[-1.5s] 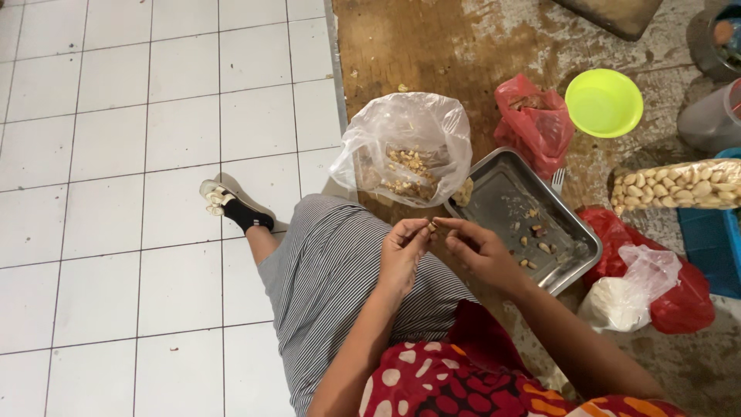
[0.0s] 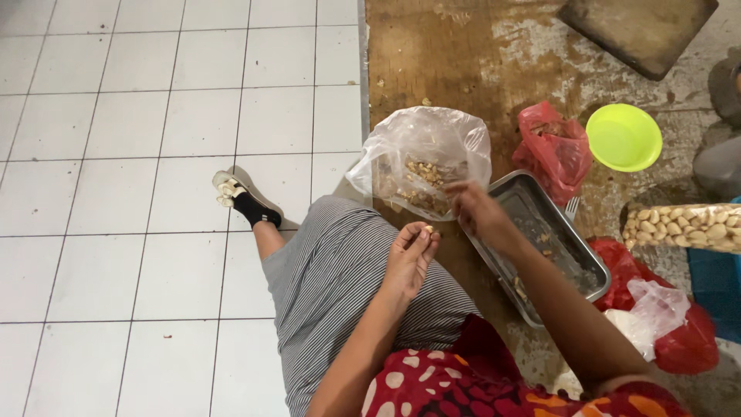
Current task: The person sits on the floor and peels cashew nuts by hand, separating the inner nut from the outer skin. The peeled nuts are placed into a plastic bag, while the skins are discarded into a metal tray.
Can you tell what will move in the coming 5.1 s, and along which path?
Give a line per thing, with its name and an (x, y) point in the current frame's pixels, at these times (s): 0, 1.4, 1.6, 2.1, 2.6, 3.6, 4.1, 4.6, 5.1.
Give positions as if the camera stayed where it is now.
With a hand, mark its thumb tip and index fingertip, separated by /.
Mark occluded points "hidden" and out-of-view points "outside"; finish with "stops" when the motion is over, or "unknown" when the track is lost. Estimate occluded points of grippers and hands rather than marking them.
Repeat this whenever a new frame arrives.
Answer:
small dark-handled knife: (456, 195) (454, 173) (469, 158) (461, 208) (594, 218) (694, 239) (538, 270) (539, 270) (464, 237)
left hand: (425, 232)/(424, 227) (426, 234)/(425, 228) (425, 234)/(425, 228) (426, 230)/(425, 228) (408, 245)/(419, 242) (405, 245)/(415, 242) (406, 247)/(416, 243) (408, 246)/(419, 243) (436, 255)/(443, 244)
right hand: (462, 195)/(449, 189) (463, 186)/(454, 171) (460, 163)/(460, 155) (442, 226)/(442, 213) (568, 213)/(571, 202) (663, 238)/(673, 241) (535, 286)/(538, 274) (520, 284)/(522, 275) (450, 257)/(447, 257)

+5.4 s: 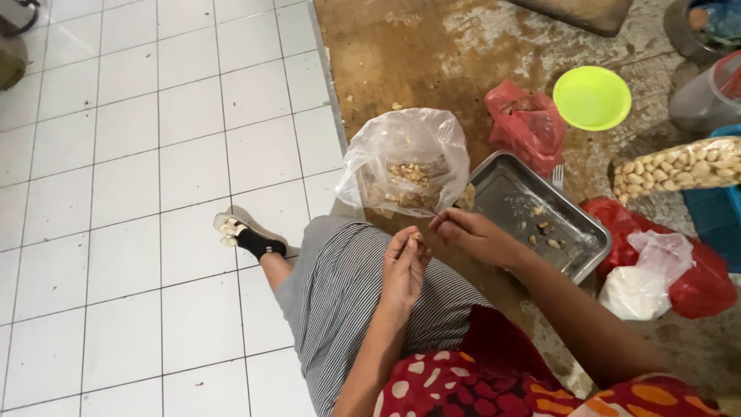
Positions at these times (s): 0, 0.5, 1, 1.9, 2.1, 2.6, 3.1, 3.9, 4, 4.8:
small dark-handled knife: (438, 217) (428, 241) (428, 241) (438, 209) (441, 164) (438, 172) (420, 238) (419, 234) (418, 233) (430, 233)
right hand: (443, 229)/(434, 231) (437, 252)/(425, 231) (437, 251)/(429, 235) (452, 214)/(443, 209) (443, 170)/(431, 165) (443, 182)/(430, 164) (431, 248)/(417, 228) (427, 246)/(416, 226) (427, 247)/(415, 222) (438, 245)/(424, 226)

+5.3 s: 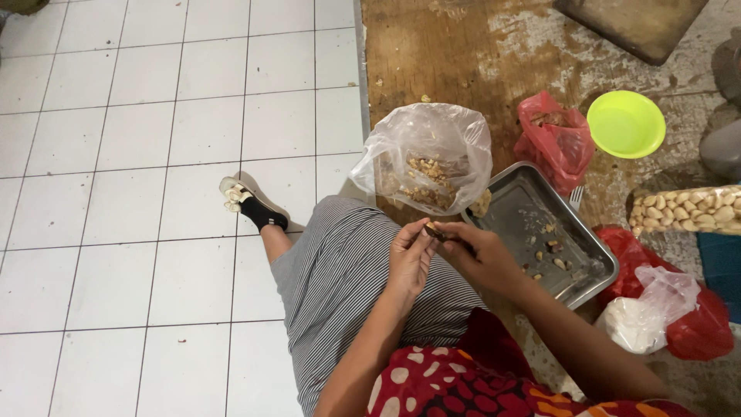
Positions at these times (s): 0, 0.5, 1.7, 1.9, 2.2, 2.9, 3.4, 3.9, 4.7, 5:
small dark-handled knife: (438, 234) (437, 234) (442, 235) (438, 217) (455, 164) (572, 184) (687, 204) outside (574, 265) (561, 274)
left hand: (427, 231)/(426, 222) (427, 230)/(425, 225) (429, 232)/(427, 229) (431, 232)/(430, 226) (420, 231)/(422, 219) (417, 237)/(418, 224) (442, 232)/(449, 227) (410, 226)/(415, 223) (424, 237)/(433, 234) (435, 230)/(443, 230)
right hand: (446, 247)/(437, 224) (444, 246)/(436, 224) (448, 238)/(437, 230) (458, 231)/(446, 223) (456, 165)/(450, 185) (438, 238)/(432, 217) (652, 198)/(657, 193) outside (560, 270)/(566, 267) (552, 279)/(561, 277)

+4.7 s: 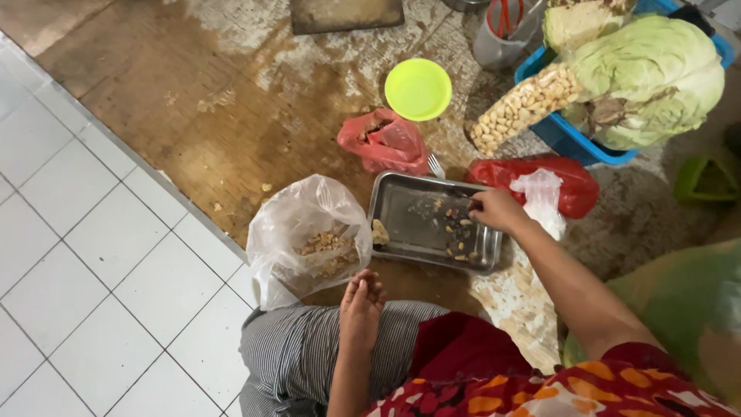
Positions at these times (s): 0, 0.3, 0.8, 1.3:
small dark-handled knife: (472, 203) (471, 216) (462, 220) (385, 248)
left hand: (362, 284)/(366, 275) (365, 270)/(370, 263) (347, 281)/(352, 271) (350, 271)/(359, 262)
right hand: (468, 214)/(469, 207) (468, 224)/(472, 217) (460, 225)/(465, 215) (380, 257)/(373, 245)

